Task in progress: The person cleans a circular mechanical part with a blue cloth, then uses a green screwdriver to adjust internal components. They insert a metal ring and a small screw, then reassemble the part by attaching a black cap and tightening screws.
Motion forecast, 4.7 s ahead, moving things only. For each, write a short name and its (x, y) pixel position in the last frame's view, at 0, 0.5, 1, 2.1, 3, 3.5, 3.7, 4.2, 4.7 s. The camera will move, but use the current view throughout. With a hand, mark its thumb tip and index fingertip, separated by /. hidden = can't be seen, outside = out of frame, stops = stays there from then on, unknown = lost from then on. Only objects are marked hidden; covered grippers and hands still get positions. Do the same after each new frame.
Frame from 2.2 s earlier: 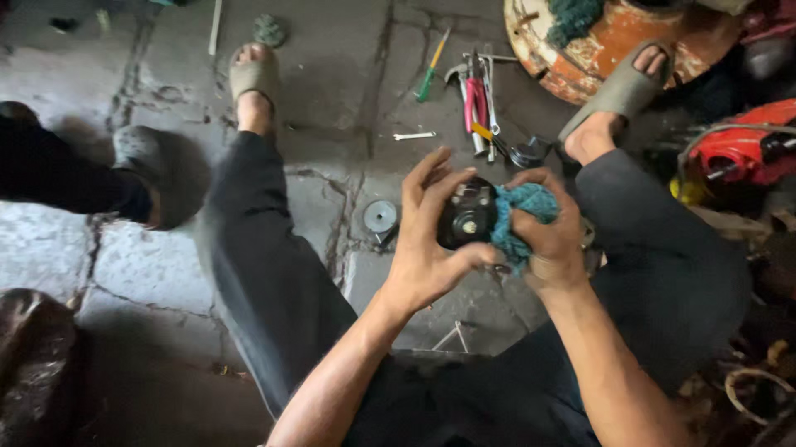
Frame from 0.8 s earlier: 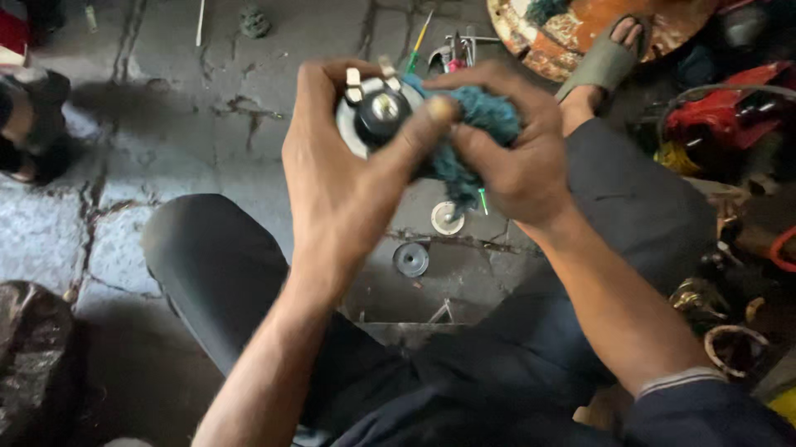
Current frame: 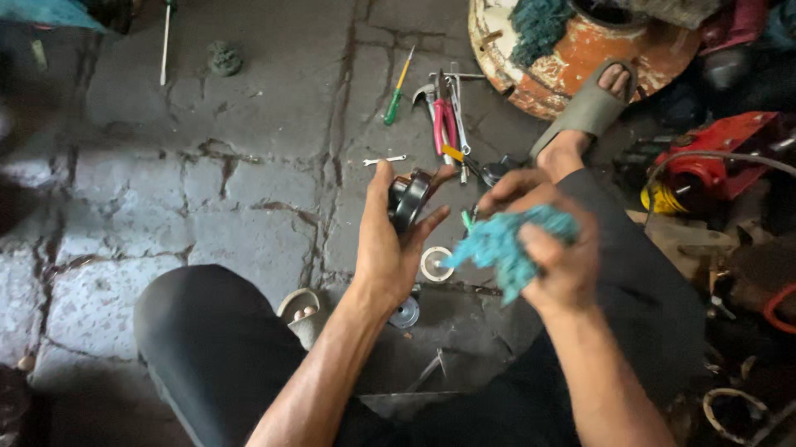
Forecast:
round black horn housing: (408, 202) (423, 219) (422, 233) (425, 246) (425, 243) (424, 248) (419, 249) (416, 248) (421, 255)
blue cloth: (512, 245) (510, 234) (526, 236) (533, 241) (525, 240) (525, 237) (529, 236) (530, 240) (529, 243)
left hand: (380, 166)/(416, 175) (379, 187)/(430, 172) (385, 193)/(435, 182) (392, 209)/(435, 194) (380, 211)/(438, 203) (356, 211)/(449, 208) (347, 213)/(445, 207) (323, 225)/(442, 199) (344, 214)/(466, 226)
right hand: (520, 232)/(514, 226) (500, 220)/(512, 204) (516, 218)/(528, 204) (522, 226)/(529, 214) (518, 226)/(525, 209) (517, 224)/(523, 215) (519, 221)/(530, 206) (523, 224)/(529, 214) (524, 225)/(524, 220)

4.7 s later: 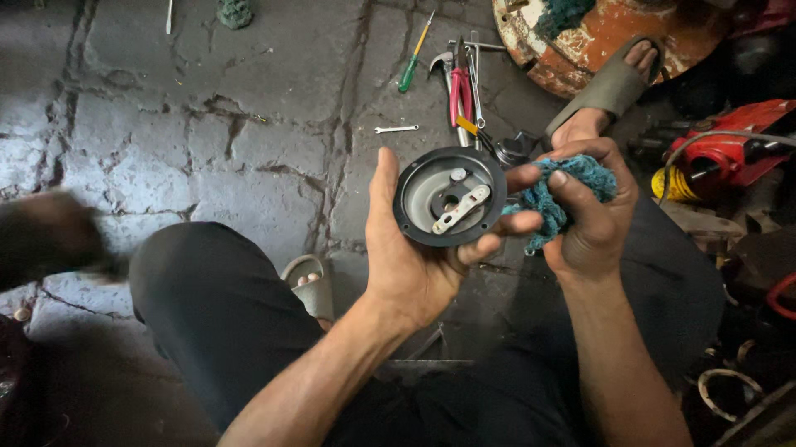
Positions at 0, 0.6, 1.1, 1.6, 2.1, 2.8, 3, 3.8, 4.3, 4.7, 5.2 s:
round black horn housing: (450, 197) (457, 210) (472, 215) (483, 221) (492, 227) (498, 236) (499, 237) (504, 246) (503, 248) (507, 253) (366, 141)
blue cloth: (562, 195) (552, 188) (557, 185) (558, 181) (558, 177) (553, 176) (551, 176) (550, 173) (548, 173) (552, 178) (418, 213)
left hand: (371, 151)/(502, 166) (402, 162)/(483, 168) (412, 164)/(489, 182) (422, 170)/(486, 176) (432, 174)/(492, 179) (447, 187)/(500, 185) (446, 189)/(499, 188) (450, 200)/(504, 195) (448, 206)/(504, 202) (452, 202)/(508, 202) (271, 131)/(331, 66)
right hand: (558, 175)/(559, 170) (556, 176)/(556, 166) (556, 174)/(558, 166) (557, 177)/(560, 162) (554, 175)/(556, 163) (550, 179)/(552, 164) (549, 178)/(553, 158) (545, 175)/(549, 160) (540, 176)/(546, 165) (541, 178)/(548, 163) (407, 197)/(422, 189)

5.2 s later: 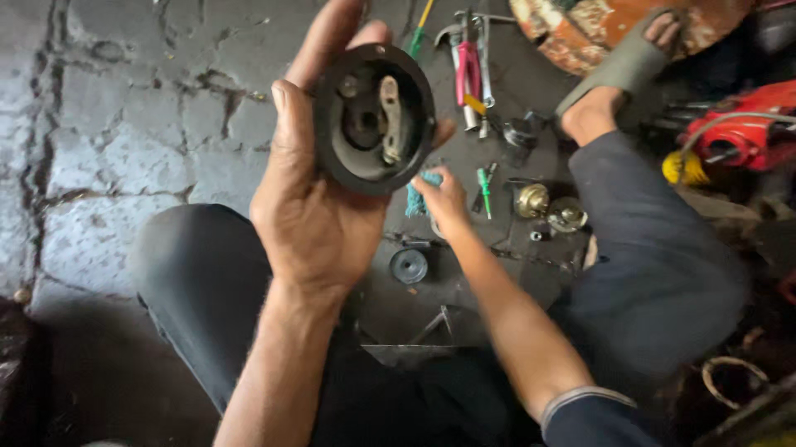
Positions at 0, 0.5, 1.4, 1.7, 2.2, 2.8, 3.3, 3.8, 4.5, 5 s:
round black horn housing: (372, 119) (293, 114) (382, 184) (426, 229) (452, 247) (449, 237) (450, 241) (442, 242) stops
blue cloth: (422, 195) (365, 213) stops
all-green tester screwdriver: (485, 190) (485, 190) (516, 127) (644, 192) (573, 247) (548, 241) (539, 249) (522, 276) (523, 281) (530, 281)
left hand: (265, 107)/(333, 31) (193, 83)/(263, 52) (328, 134)/(374, 125) (378, 172)/(431, 168) (414, 200)/(453, 204) (401, 194)/(448, 205) (404, 194)/(450, 203) (403, 191)/(437, 202) (393, 191)/(438, 199) (400, 192)/(443, 201)
right hand: (410, 178)/(426, 169) (437, 177)/(445, 172) (494, 129)/(500, 126) (572, 220)/(625, 170) (516, 229)/(540, 229) (493, 223)/(518, 219) (484, 225)/(507, 228) (471, 240)/(498, 237) (473, 240)/(500, 244) (480, 242)/(504, 247)

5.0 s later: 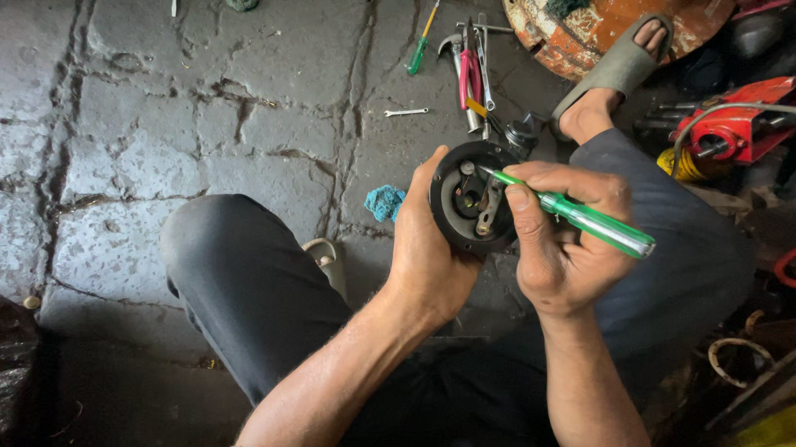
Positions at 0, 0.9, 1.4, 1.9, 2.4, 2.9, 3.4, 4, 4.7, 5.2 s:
round black horn housing: (478, 197) (473, 196) (485, 204) (486, 219) (487, 213) (488, 217) (483, 220) (481, 224) (484, 226) (489, 227)
all-green tester screwdriver: (566, 209) (559, 212) (637, 224) (693, 221) (606, 252) (586, 249) (575, 261) (573, 265) (584, 259) (602, 263)
left hand: (436, 152)/(477, 156) (429, 152)/(472, 156) (439, 157)/(489, 163) (437, 161)/(509, 161) (436, 161)/(496, 165) (440, 167)/(498, 164) (441, 167)/(496, 167) (438, 167)/(493, 168) (448, 172)/(499, 171) (447, 175)/(501, 173)
right hand: (516, 184)/(538, 185) (506, 182)/(533, 180) (584, 204)/(616, 200) (663, 209)/(656, 216) (538, 214)/(574, 208) (522, 213)/(554, 205) (516, 218)/(548, 210) (519, 217)/(549, 217) (536, 219)/(574, 211) (549, 221)/(592, 216)

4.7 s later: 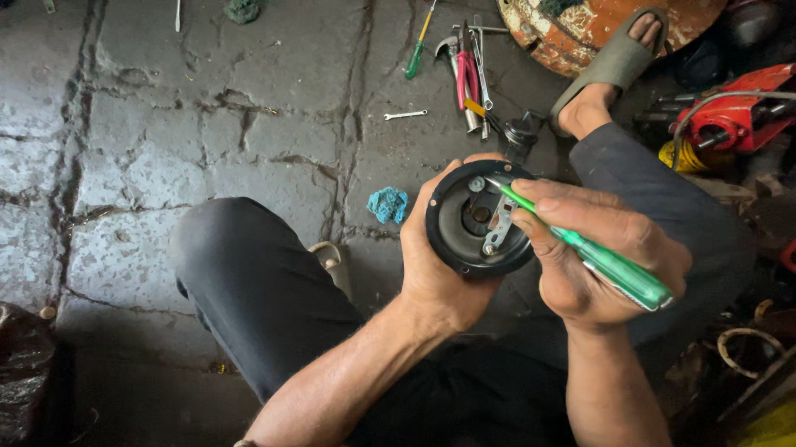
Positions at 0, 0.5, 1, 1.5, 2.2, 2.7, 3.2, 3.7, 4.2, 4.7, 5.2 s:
round black horn housing: (483, 217) (487, 218) (492, 220) (495, 224) (495, 224) (498, 225) (494, 222) (494, 225) (495, 223) (492, 216) (494, 224)
all-green tester screwdriver: (577, 242) (594, 245) (594, 233) (609, 239) (600, 228) (605, 224) (597, 226) (596, 228) (612, 228) (622, 240) (608, 242)
left hand: (446, 167)/(495, 164) (445, 169)/(497, 165) (447, 171)/(499, 165) (450, 175)/(503, 172) (449, 173)/(498, 171) (458, 178)/(501, 176) (449, 176)/(491, 171) (449, 179)/(492, 174) (449, 172)/(496, 167) (447, 167)/(504, 172) (450, 172)/(498, 182)
right hand: (529, 205)/(566, 197) (543, 208)/(584, 201) (542, 198)/(578, 196) (556, 205)/(573, 208) (546, 197)/(570, 205) (549, 197)/(575, 205) (535, 202)/(575, 202) (539, 202)/(569, 205) (556, 209)/(589, 206) (569, 222)/(590, 214) (551, 230)/(571, 214)

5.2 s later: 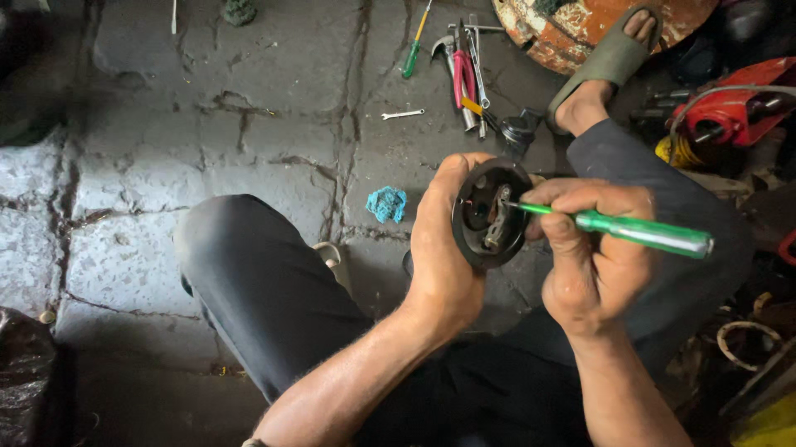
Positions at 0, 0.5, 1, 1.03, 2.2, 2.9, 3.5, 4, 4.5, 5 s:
round black horn housing: (494, 212) (496, 213) (500, 217) (500, 214) (527, 199) (503, 205) (498, 203) (498, 213) stops
all-green tester screwdriver: (607, 225) (619, 234) (574, 242) (571, 243) (666, 171) (630, 202) (570, 247) (560, 259) (555, 260) (551, 261)
left hand: (450, 162)/(497, 170) (451, 165)/(502, 170) (463, 173)/(507, 179) (463, 173)/(508, 179) (491, 139)/(542, 153) (472, 157)/(497, 146) (485, 160)/(510, 151) (493, 171)/(513, 170) (477, 164)/(507, 168) (472, 169)/(501, 169)
right hand: (550, 214)/(570, 199) (556, 221)/(582, 206) (507, 229)/(532, 214) (508, 228)/(534, 214) (648, 169)/(646, 169) (621, 205)/(611, 195) (572, 252)/(559, 223) (555, 261)/(547, 232) (549, 267)/(543, 236) (542, 264)/(533, 232)

